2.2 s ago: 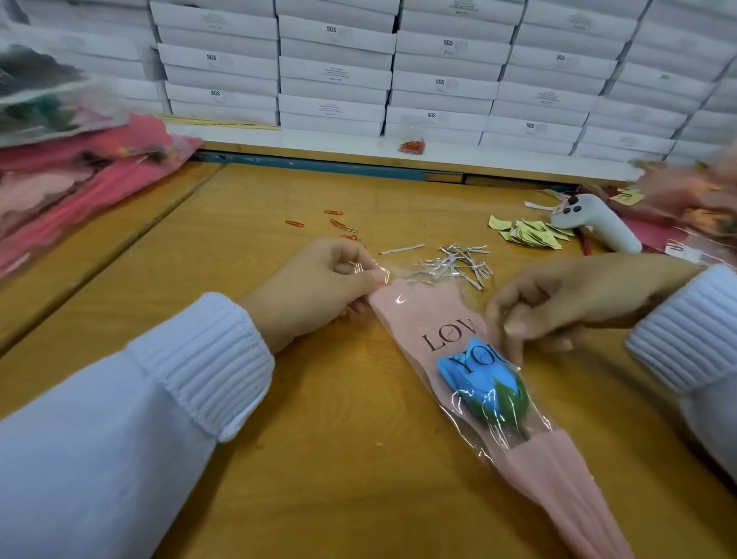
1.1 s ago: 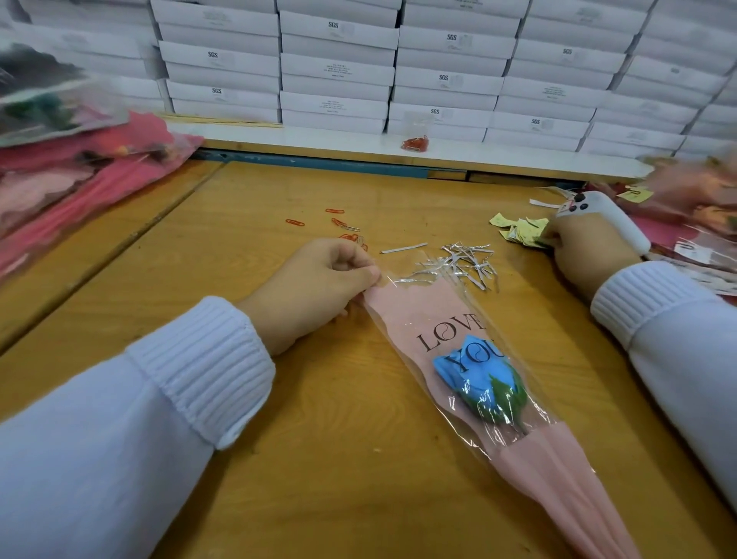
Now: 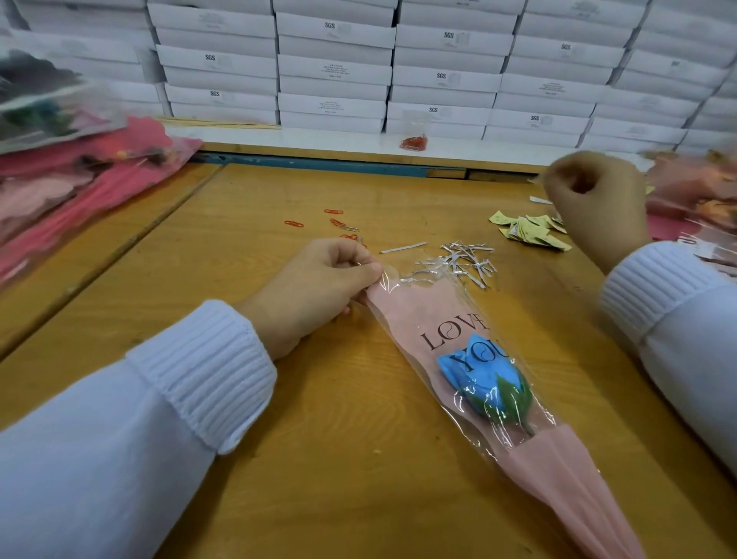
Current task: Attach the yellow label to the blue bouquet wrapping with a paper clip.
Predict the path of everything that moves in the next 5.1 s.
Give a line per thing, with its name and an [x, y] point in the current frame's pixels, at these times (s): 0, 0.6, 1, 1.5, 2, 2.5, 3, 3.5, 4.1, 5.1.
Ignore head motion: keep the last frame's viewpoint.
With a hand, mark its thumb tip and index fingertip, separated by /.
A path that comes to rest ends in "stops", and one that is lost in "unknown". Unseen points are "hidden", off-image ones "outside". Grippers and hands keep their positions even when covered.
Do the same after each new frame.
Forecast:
blue rose bouquet in pale pink wrap: [514, 424] [515, 427] [527, 435] [536, 442] [539, 451] [545, 455] [546, 452] [545, 452] [548, 453] [550, 456]
yellow paper label: [539, 180] [384, 255] [395, 254] [386, 260] [392, 287] [397, 282] [403, 281] [400, 279] [401, 279] [407, 281]
left hand: [381, 261]/[385, 275] [362, 215]/[389, 257] [391, 268]/[398, 276] [398, 278]/[407, 266] [384, 258]/[401, 278] [388, 255]/[399, 255] [397, 267]/[394, 264] [390, 262]/[388, 261] [392, 262]/[389, 260] [395, 271]/[393, 265]
right hand: [561, 179]/[542, 176] [388, 251]/[382, 235] [395, 234]/[401, 233] [396, 244]/[388, 239] [392, 262]/[380, 254] [397, 263]/[389, 258] [398, 257]/[391, 260] [397, 263]/[392, 256] [400, 265]/[390, 259] [400, 259]/[394, 263]

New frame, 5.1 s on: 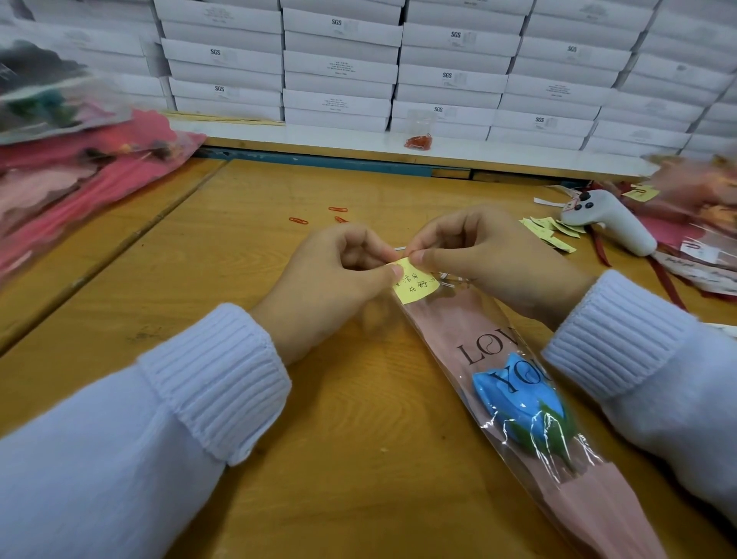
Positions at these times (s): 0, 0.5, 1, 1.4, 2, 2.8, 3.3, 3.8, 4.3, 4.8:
silver paper clip: hidden hidden hidden hidden hidden hidden [383, 200] [393, 247] [402, 252] [404, 252]
left hand: [402, 270]/[400, 263] [396, 264]/[394, 265] [376, 237]/[375, 234] [374, 231]/[359, 214] [331, 232]/[336, 234] [337, 234]/[326, 242] [379, 180]/[382, 197] [388, 236]/[392, 238] [409, 254]/[398, 245] [403, 237]/[407, 242]
right hand: [407, 258]/[401, 262] [406, 259]/[401, 263] [407, 266]/[401, 268] [405, 273]/[400, 277] [404, 272]/[399, 275] [406, 273]/[399, 275] [405, 273]/[400, 277] [407, 268]/[399, 259] [407, 270]/[409, 251] [410, 266]/[412, 250]

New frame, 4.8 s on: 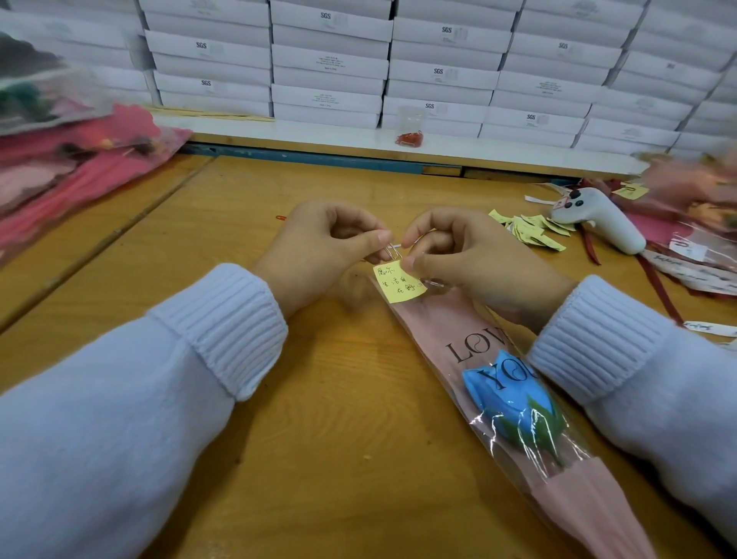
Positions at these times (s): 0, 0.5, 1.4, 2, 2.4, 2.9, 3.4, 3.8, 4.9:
silver paper clip: [391, 251] [385, 254] [389, 267] [397, 256] [396, 250] [393, 255] [393, 266] [395, 258] [405, 265]
left hand: [390, 236]/[394, 241] [387, 235]/[387, 245] [395, 242]/[385, 267] [401, 255]/[399, 247] [394, 239]/[394, 240] [393, 240]/[402, 262] [400, 248]/[397, 272] [400, 234]/[400, 225] [397, 249]/[411, 245]

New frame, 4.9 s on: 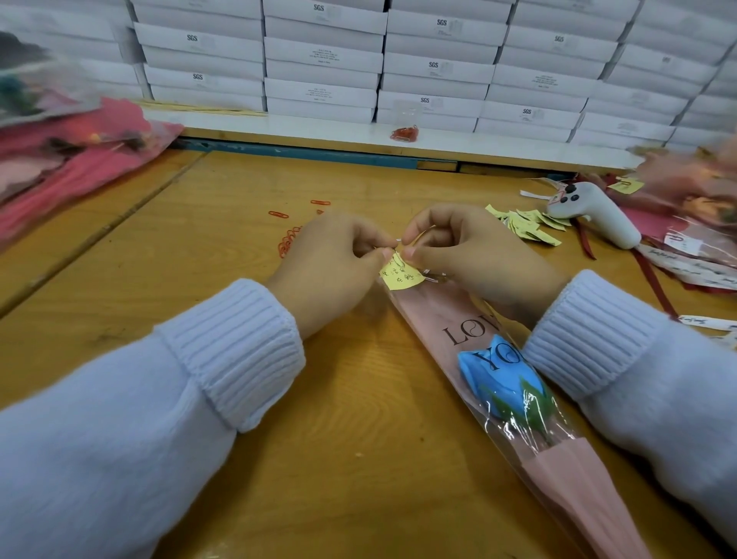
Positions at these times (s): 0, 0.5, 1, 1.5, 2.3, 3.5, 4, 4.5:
blue rose bouquet in pale pink wrap: [537, 433] [534, 431] [541, 438] [538, 436] [541, 436] [551, 442] stops
yellow paper label: [400, 271] [398, 275] [404, 279] [402, 277] [405, 277] [411, 285] [405, 291] [406, 284]
silver paper clip: [398, 260] [400, 268] [406, 272] [406, 271] [410, 270] [417, 277] stops
left hand: [390, 244]/[405, 240] [394, 252]/[390, 227] [400, 252]/[398, 227] [401, 249]/[398, 226] [403, 249]/[397, 228] [412, 259]/[407, 237] [413, 259]/[415, 244] [409, 259]/[409, 282]
right hand: [397, 253]/[398, 244] [397, 254]/[384, 245] [402, 262]/[400, 264] [400, 263]/[404, 262] [404, 269]/[405, 263] [411, 279]/[409, 273] [399, 279]/[401, 272] [401, 277]/[398, 290]

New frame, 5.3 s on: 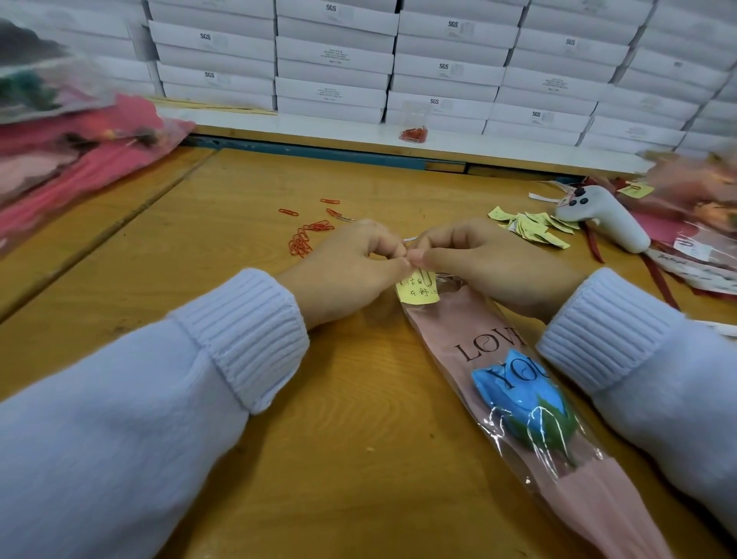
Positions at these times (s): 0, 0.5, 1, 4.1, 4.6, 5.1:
yellow paper label: [417, 284] [417, 281] [415, 280] hidden outside outside
left hand: [421, 262]/[417, 283] [418, 259]/[424, 273] [414, 258]/[417, 277] [338, 211]/[357, 224] [339, 218]/[357, 234] [339, 214]/[357, 232]
right hand: [403, 256]/[402, 279] [413, 254]/[407, 278] [413, 269]/[408, 291] unknown

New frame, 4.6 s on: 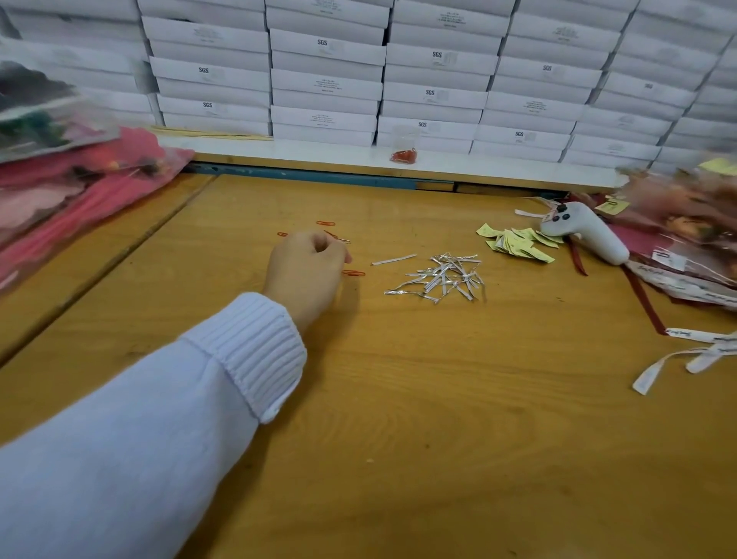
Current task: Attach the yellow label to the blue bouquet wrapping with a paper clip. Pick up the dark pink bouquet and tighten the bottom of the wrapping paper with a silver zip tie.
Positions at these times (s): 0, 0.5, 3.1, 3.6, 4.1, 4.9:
dark pink wrapped bouquet: [79, 214] [79, 214] hidden hidden [474, 284] [427, 306]

